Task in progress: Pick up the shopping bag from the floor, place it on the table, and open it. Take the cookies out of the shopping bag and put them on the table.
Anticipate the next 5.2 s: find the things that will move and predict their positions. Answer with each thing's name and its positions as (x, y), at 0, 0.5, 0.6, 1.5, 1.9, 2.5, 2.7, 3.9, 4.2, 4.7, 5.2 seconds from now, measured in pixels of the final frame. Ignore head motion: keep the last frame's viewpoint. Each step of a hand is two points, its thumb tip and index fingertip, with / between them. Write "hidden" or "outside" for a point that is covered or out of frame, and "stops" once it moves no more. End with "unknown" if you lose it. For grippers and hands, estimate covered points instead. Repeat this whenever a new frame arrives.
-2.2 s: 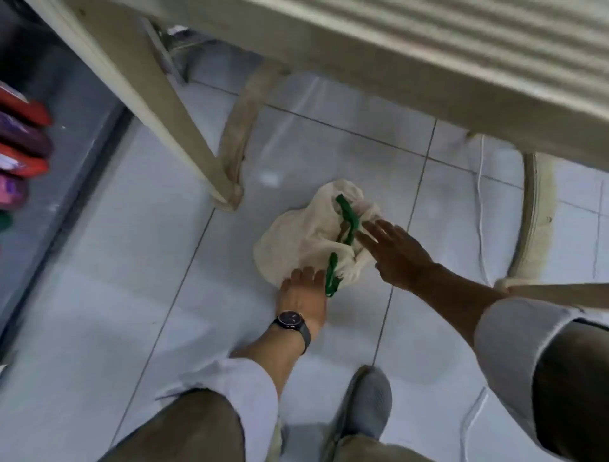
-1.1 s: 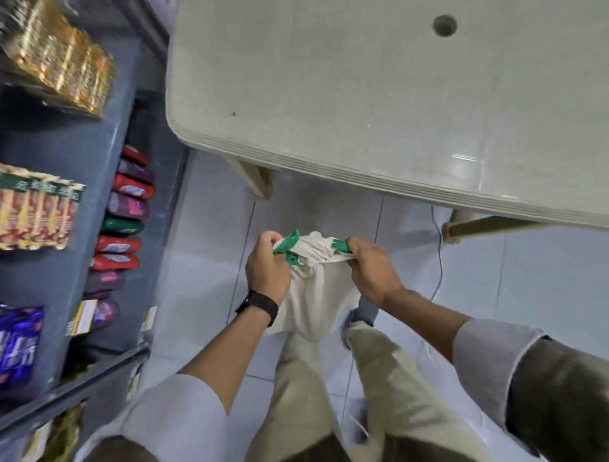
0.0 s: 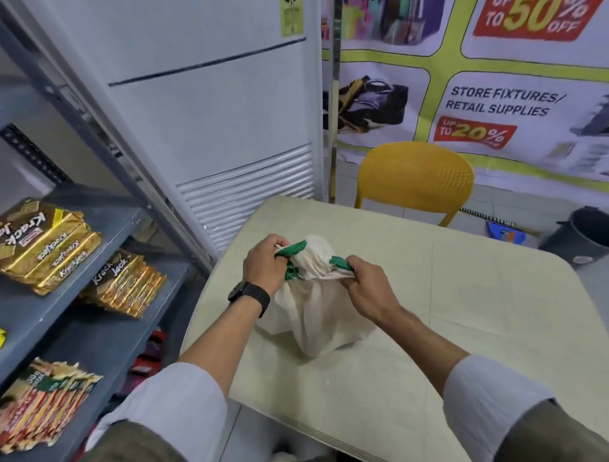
cream cloth bag with green handles: (316, 300) (304, 311) (304, 313) (314, 318) (315, 319) (317, 327) (317, 325) (310, 321) (307, 320) (315, 330) (315, 329)
gold KrackJack biscuit pack: hidden hidden hidden hidden hidden hidden (284, 312) (284, 312) (284, 312) (284, 312) (280, 301)
left hand: (277, 259)/(288, 249) (281, 287)/(284, 264) (290, 278)/(296, 258) (295, 275)/(293, 271) (226, 298)/(233, 294) (254, 338)/(267, 336) (244, 343)/(250, 345) (274, 347)/(267, 299) (250, 331)/(254, 285) (260, 340)/(258, 297) (245, 311)/(251, 312)
right hand: (347, 278)/(344, 277) (341, 289)/(341, 266) (343, 294)/(340, 273) (351, 295)/(347, 284) (397, 305)/(394, 305) (376, 304)/(370, 303) (407, 313)/(402, 312) (331, 291)/(338, 271) (328, 263)/(325, 257) (338, 281)/(332, 275) (291, 259)/(298, 269)

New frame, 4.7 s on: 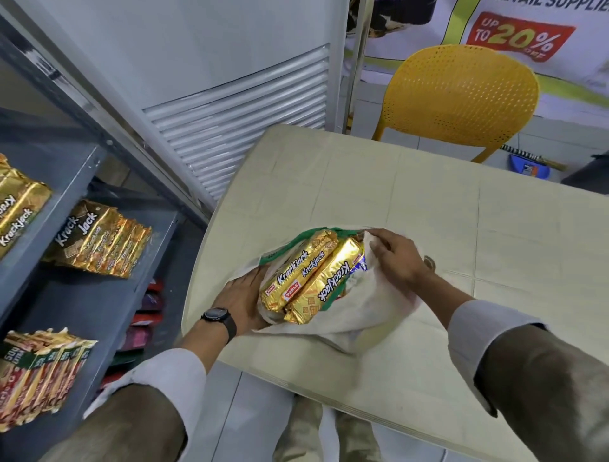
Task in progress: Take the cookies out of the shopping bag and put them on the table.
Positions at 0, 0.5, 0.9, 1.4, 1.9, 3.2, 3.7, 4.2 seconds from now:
gold KrackJack biscuit pack: (299, 270) (300, 266) (304, 267) (479, 278) (584, 320) stops
gold KrackJack biscuit pack: (325, 281) (325, 281) (325, 281) (325, 281) (325, 281) (324, 285) (356, 276) (509, 192)
left hand: (281, 320)/(272, 264) (262, 291)/(269, 291) (273, 293)/(278, 285) (486, 342)/(507, 312) (564, 366)/(554, 321) (290, 295)/(284, 293) (329, 281)/(342, 277) (497, 198)/(480, 192)
right hand: (375, 244)/(365, 234) (319, 220)/(327, 232) (323, 231)/(331, 237) (577, 307)/(580, 289) outside (334, 243)/(345, 239) (379, 240)/(376, 236) (557, 206)/(573, 193)

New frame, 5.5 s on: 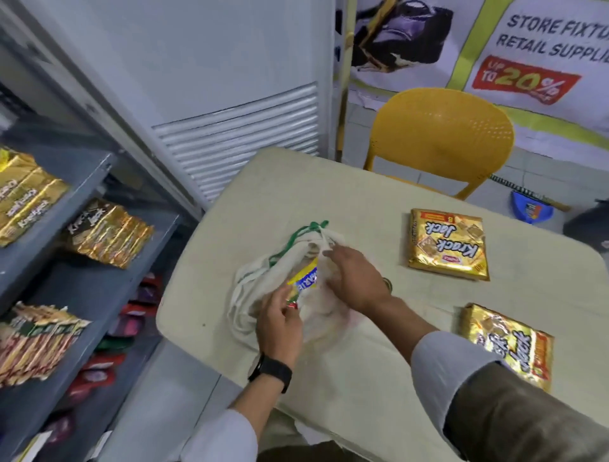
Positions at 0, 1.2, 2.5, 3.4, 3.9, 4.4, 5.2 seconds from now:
cream cloth bag with green handles: (300, 291) (307, 304) (307, 304) (302, 290) (307, 304) (313, 303) (313, 303)
yellow Marie biscuit pack: (304, 280) (305, 283) (423, 401) (418, 407) stops
left hand: (291, 312)/(294, 289) (279, 293)/(285, 294) (397, 445)/(393, 392) (300, 329)/(282, 295) (282, 345)/(283, 337) (297, 327)/(300, 334) (298, 327)/(297, 313)
right hand: (329, 281)/(328, 258) (321, 259)/(330, 254) (451, 437)/(461, 444) (339, 321)/(338, 305) (363, 356)/(355, 346) (329, 306)/(348, 299) (343, 320)/(351, 301)

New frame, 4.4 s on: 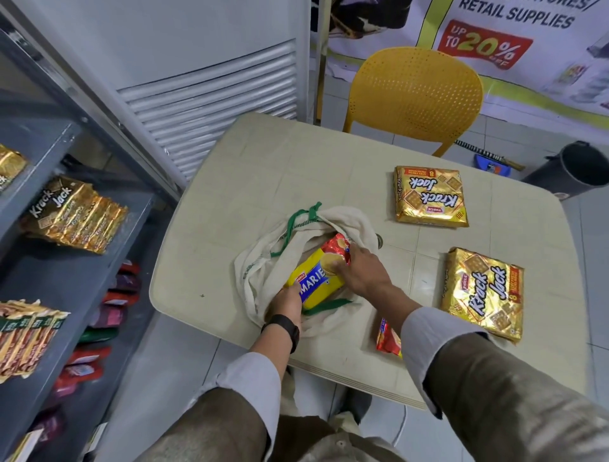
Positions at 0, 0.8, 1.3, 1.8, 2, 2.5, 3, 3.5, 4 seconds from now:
cream cloth bag with green handles: (300, 267) (300, 267) (300, 267) (300, 267) (300, 267) (300, 267) (300, 267) (327, 263) (318, 265)
yellow Marie biscuit pack: (317, 273) (318, 266) (398, 231) (403, 197) (431, 189) (518, 239) (519, 246) stops
slim purple cookie pack: hidden hidden hidden hidden hidden (351, 263) (351, 263) (351, 263) (335, 256)
left hand: (301, 283)/(303, 291) (306, 278)/(302, 268) (413, 253)/(385, 231) (429, 204)/(388, 169) (464, 191)/(423, 155) (527, 243)/(510, 240) (479, 258)/(486, 240) (335, 265)/(342, 257) (316, 250)/(319, 236)
right hand: (331, 259)/(348, 252) (348, 269)/(352, 252) (449, 237)/(440, 227) (459, 227)/(449, 205) (480, 227)/(475, 203) (569, 260)/(556, 249) (530, 240)/(531, 223) (373, 269)/(358, 266) (348, 255)/(339, 252)

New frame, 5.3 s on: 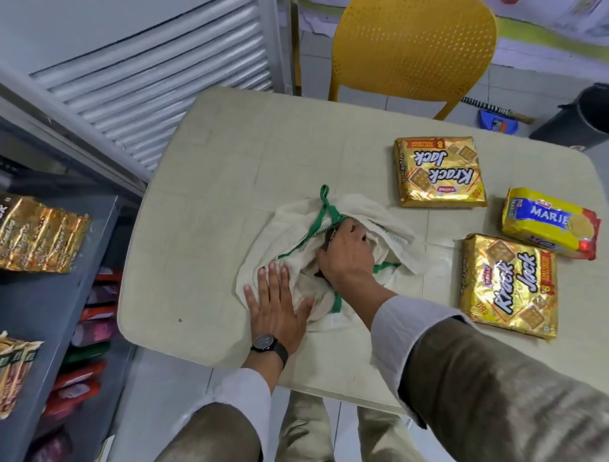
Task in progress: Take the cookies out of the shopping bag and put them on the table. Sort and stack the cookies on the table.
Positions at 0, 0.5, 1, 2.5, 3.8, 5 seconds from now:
cream cloth bag with green handles: (314, 257) (315, 259) (313, 259) (316, 261) (293, 258) (209, 220)
slim purple cookie pack: (331, 240) (329, 244) (436, 274) (434, 255) stops
slim purple cookie pack: hidden hidden (349, 264) (344, 261) (415, 247) (405, 257)
left hand: (306, 296)/(279, 269) (310, 305)/(275, 269) (312, 302)/(276, 270) (312, 305)/(277, 271) (283, 300)/(253, 276) (240, 250)/(203, 222)
right hand: (325, 248)/(344, 230) (318, 247)/(347, 235) (441, 298)/(463, 274) (335, 269)/(359, 264) (382, 272)/(413, 251) (284, 237)/(291, 204)

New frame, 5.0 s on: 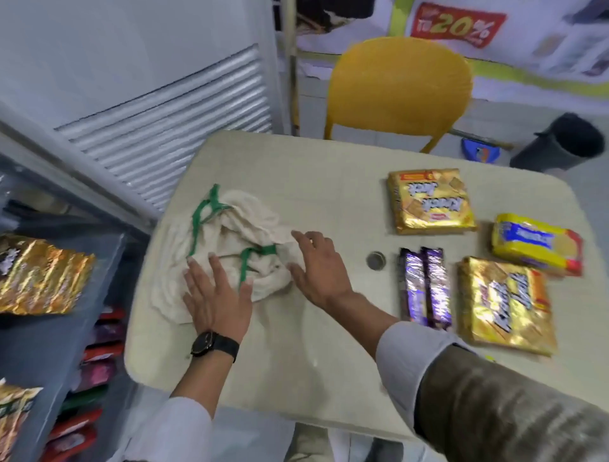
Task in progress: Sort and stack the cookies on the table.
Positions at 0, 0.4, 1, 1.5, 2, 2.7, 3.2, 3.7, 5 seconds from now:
gold KrackJack biscuit pack: (507, 305) (507, 305) (507, 305) (507, 305) (507, 305) (507, 305) (520, 314) (483, 219) (468, 196)
yellow Marie biscuit pack: (446, 381) (446, 381) (457, 381) (567, 291) (590, 241) stops
left hand: (259, 283)/(223, 257) (430, 358)/(406, 330) (450, 399)/(432, 370) (571, 303)/(558, 273) (582, 255)/(594, 237) (491, 321)/(473, 296) (518, 344)/(507, 317) (469, 250)/(463, 231) (483, 351)/(483, 345)
right hand: (301, 270)/(306, 239) (507, 372)/(514, 340) (516, 414)/(504, 395) outside outside (558, 316)/(555, 293) (581, 347)/(560, 331) (542, 255)/(520, 239) (474, 271)/(456, 251)

